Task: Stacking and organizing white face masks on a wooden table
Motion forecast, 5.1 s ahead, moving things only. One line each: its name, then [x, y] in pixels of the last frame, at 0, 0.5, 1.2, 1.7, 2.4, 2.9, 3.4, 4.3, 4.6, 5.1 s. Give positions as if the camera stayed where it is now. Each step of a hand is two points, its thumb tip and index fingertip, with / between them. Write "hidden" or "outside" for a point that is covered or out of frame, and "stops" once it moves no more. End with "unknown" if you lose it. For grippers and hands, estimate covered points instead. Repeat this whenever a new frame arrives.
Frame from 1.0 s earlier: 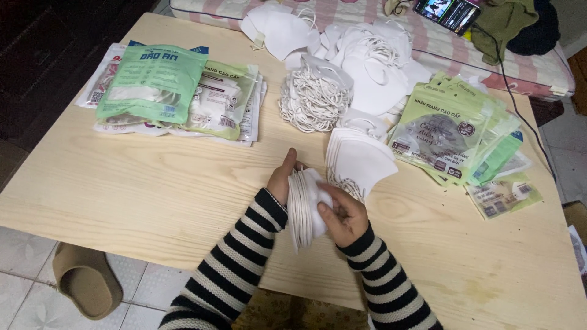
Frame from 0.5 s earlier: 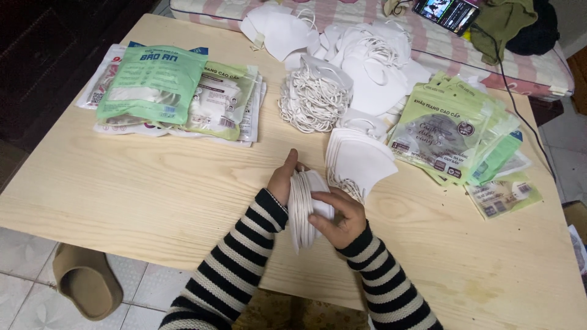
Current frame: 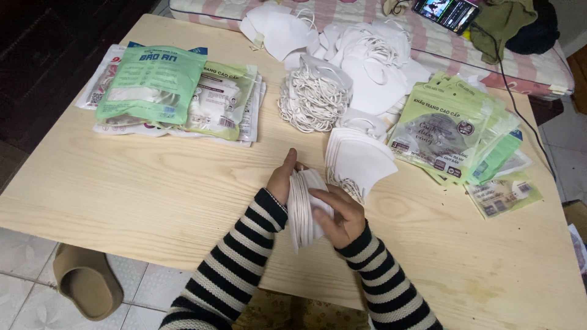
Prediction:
stack of white face masks: [306, 204] [307, 204] [306, 205] [307, 206] [307, 206] [309, 206] [309, 206] [354, 166] [382, 157] [316, 174]
left hand: [296, 150]/[304, 170] [296, 149]/[305, 170] [296, 149]/[306, 170] [296, 149]/[303, 169] [295, 149]/[303, 170] [296, 149]/[305, 170] [298, 149]/[306, 168] [287, 146]/[285, 143] [315, 165]/[303, 150] [317, 189]/[317, 170]
right hand: [317, 210]/[314, 193] [320, 207]/[314, 191] [324, 201]/[319, 184] [322, 203]/[318, 185] [320, 206]/[312, 192] [323, 200]/[317, 184] [322, 201]/[316, 185] [371, 179]/[391, 168] [390, 172]/[418, 166] [334, 189]/[356, 162]

